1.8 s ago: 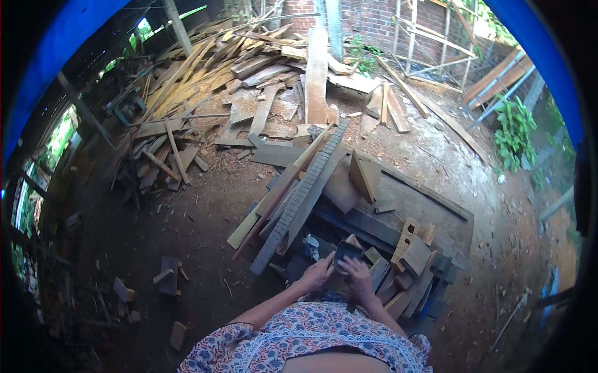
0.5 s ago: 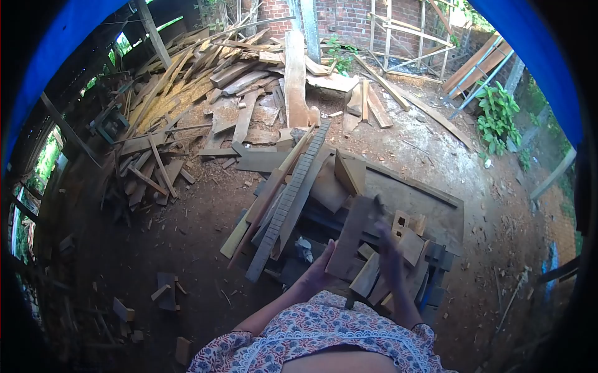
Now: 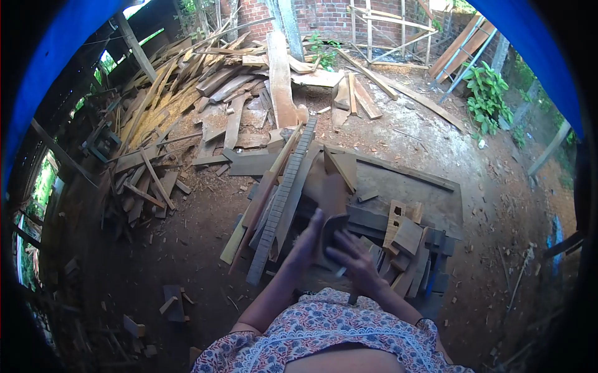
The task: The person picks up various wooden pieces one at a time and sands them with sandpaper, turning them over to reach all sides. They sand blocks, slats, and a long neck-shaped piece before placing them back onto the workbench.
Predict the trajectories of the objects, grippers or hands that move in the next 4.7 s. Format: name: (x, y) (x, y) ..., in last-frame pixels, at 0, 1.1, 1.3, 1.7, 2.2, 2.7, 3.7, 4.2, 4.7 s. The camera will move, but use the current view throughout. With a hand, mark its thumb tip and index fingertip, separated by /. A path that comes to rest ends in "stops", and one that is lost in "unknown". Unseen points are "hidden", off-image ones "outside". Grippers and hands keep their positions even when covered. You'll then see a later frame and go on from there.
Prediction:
dark sandpaper sheet: (334, 241) (364, 220) (371, 264) (448, 272) (428, 259) (408, 238) (394, 249) (263, 267) (357, 203)
reddish-brown wooden block: (333, 205) (334, 223) (344, 211) (408, 237) stops
long grooved wooden slat: (281, 198) (281, 198) (281, 198) (281, 198) (281, 198) (286, 183) (350, 235) (318, 236) (311, 233)
left hand: (316, 210)/(336, 214) (327, 219)/(340, 221) (340, 205)/(347, 207) (413, 235)/(409, 234) (401, 237)/(394, 221) (275, 241)/(260, 230) (306, 288)/(304, 283) (280, 249)/(290, 253) (281, 245)/(289, 249)
right hand: (344, 259)/(331, 248) (366, 245)/(366, 230) (375, 274)/(374, 267) (449, 280)/(440, 288) (427, 269)/(426, 273) (409, 248)/(410, 245) (393, 263)/(395, 251) (287, 289)/(263, 282) (363, 216)/(353, 208)

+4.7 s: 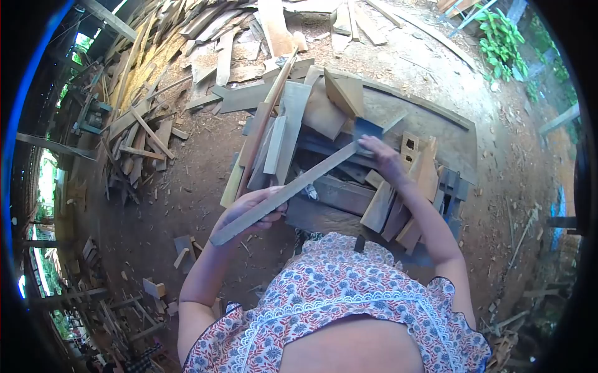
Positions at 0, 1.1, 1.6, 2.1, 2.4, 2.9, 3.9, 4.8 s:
dark sandpaper sheet: (367, 134) (473, 133) (490, 244) (481, 252) (471, 233) (445, 203) (297, 190) (230, 173)
long grooved wooden slat: (313, 173) (356, 167) (407, 159) (383, 153) (384, 155) (373, 151) stops
small pale rectangular board: (275, 145) (275, 145) (275, 145) (275, 145) (275, 145) (275, 145) (253, 140) (244, 146)
left hand: (277, 193)/(287, 196) (312, 200)/(323, 200) (403, 176)/(404, 176) (362, 194)/(363, 187) (363, 199)/(363, 196) (334, 204)/(330, 195) (242, 138)/(247, 128) (225, 147)/(241, 140)
right hand: (374, 151)/(363, 141) (473, 137)/(474, 141) (491, 246)/(486, 250) (483, 255)/(479, 259) (470, 237)/(468, 244) (444, 210)/(445, 218) (294, 203)/(299, 198) (242, 190)/(223, 181)

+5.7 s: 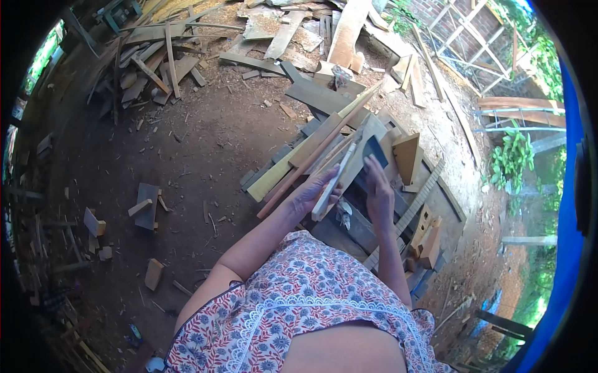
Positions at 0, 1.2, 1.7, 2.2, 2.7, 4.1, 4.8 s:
dark sandpaper sheet: (375, 153) (344, 188) (369, 164) (377, 166) (439, 286) (416, 240) (422, 239)
small pale rectangular board: (334, 181) (340, 167) (325, 175) (333, 195) (382, 239) (387, 258) (387, 258)
tapered wavy-edged plank: (363, 145) (363, 145) (363, 145) (363, 145) (363, 145) (356, 161) (362, 163)
left hand: (333, 167)/(344, 178) (328, 165)/(338, 157) (320, 163)/(337, 168) (346, 178)/(358, 185) (395, 237)/(394, 238) (334, 203)/(332, 207) (336, 186)/(335, 190)
right hand: (370, 177)/(369, 160) (346, 212)/(335, 196) (367, 195)/(360, 175) (371, 188)/(372, 170) (436, 286)/(423, 294) (412, 248)/(415, 244) (418, 246)/(418, 245)

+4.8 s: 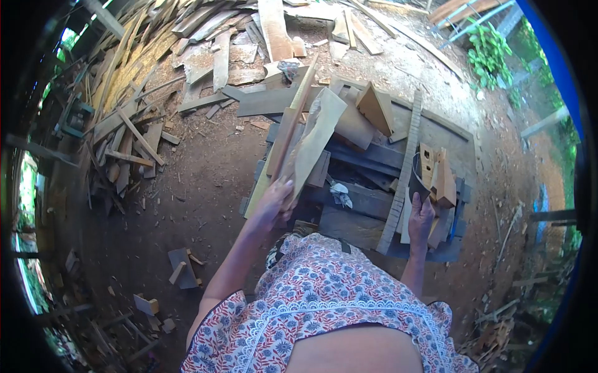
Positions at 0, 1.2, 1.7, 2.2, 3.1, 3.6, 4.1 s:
dark sandpaper sheet: (418, 186) (369, 167) (380, 179) (363, 166) (371, 178) (377, 174) (374, 191)
tapered wavy-edged plank: (314, 145) (341, 179) (338, 180) (337, 188) (336, 200) (331, 196) (325, 194)
left hand: (291, 181)/(295, 186) (307, 166)/(324, 178) (301, 166)/(313, 172) (305, 200)/(306, 195) (300, 215)/(302, 204) (285, 197)/(291, 198) (286, 190)/(288, 188)
right hand: (416, 195)/(417, 193) (371, 197)/(369, 179) (376, 184)/(372, 175) (366, 183)/(359, 171) (379, 195)/(369, 184) (384, 188)/(376, 179) (376, 206)/(371, 196)

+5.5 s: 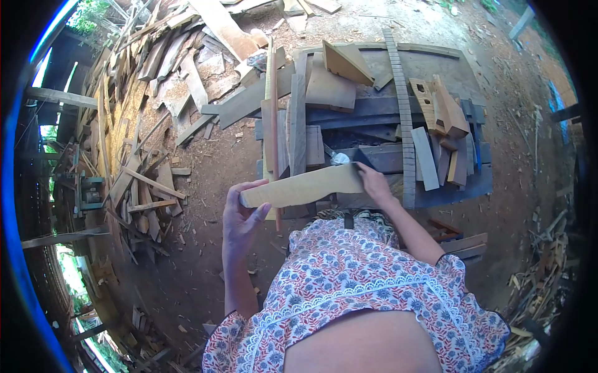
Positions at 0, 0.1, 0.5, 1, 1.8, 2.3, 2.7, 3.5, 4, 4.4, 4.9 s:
dark sandpaper sheet: (362, 159) (370, 163) (314, 157) (385, 164) (488, 182) (486, 186) (466, 159) (416, 158) (432, 136) (418, 132) (330, 175)
tapered wavy-edged plank: (304, 186) (307, 185) (318, 195) (320, 191) (443, 131) (415, 121) (410, 122) stops
thick straight wooden bar: (297, 124) (297, 124) (297, 124) (297, 124) (297, 124) (297, 124) (297, 124) (288, 136) (259, 146) (323, 192) (328, 184)
left hand: (270, 204)/(254, 182) (275, 199)/(259, 179) (289, 203)/(280, 188) (280, 198)/(270, 184) (473, 180)/(486, 168) (423, 187)/(431, 181) (392, 191)/(404, 166) (287, 178)/(288, 181) (221, 175)/(229, 173) (270, 207)/(280, 205) (268, 197)/(287, 195)
right hand: (362, 171)/(358, 162) (369, 171)/(367, 164) (337, 187)/(322, 171) (384, 172)/(382, 167) (488, 193)/(482, 203) (492, 192)/(486, 200) (472, 162)/(472, 180) (420, 165)/(423, 171) (435, 139)/(434, 135) (419, 135)/(416, 128) (343, 198)/(326, 187)

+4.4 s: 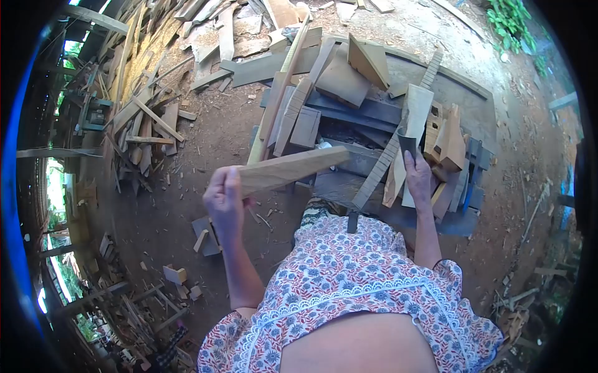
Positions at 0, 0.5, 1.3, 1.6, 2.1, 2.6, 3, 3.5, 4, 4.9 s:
dark sandpaper sheet: (407, 149) (302, 158) (357, 153) (333, 148) (361, 151) (365, 140) (319, 154) (308, 155) (306, 168) (478, 189)
thick straight wooden bar: (285, 171) (293, 165) (294, 175) (304, 184) (303, 174) (306, 169) (302, 176) (307, 184) (312, 191) (427, 138)
left hand: (231, 168)/(242, 169) (233, 159)/(253, 163) (253, 176)/(244, 173) (296, 200)/(276, 176) (268, 184)/(251, 171) (277, 181)/(263, 159) (280, 190)/(244, 155) (278, 201)/(270, 182) (287, 209)/(287, 198) (415, 186)/(423, 180)
right hand: (407, 152)/(407, 145) (308, 184)/(293, 168) (353, 162)/(350, 154) (334, 160)/(324, 144) (364, 167)/(359, 158) (368, 151)/(367, 139) (332, 175)/(319, 162) (326, 180)/(309, 166) (330, 189)/(313, 178) (478, 196)/(475, 198)

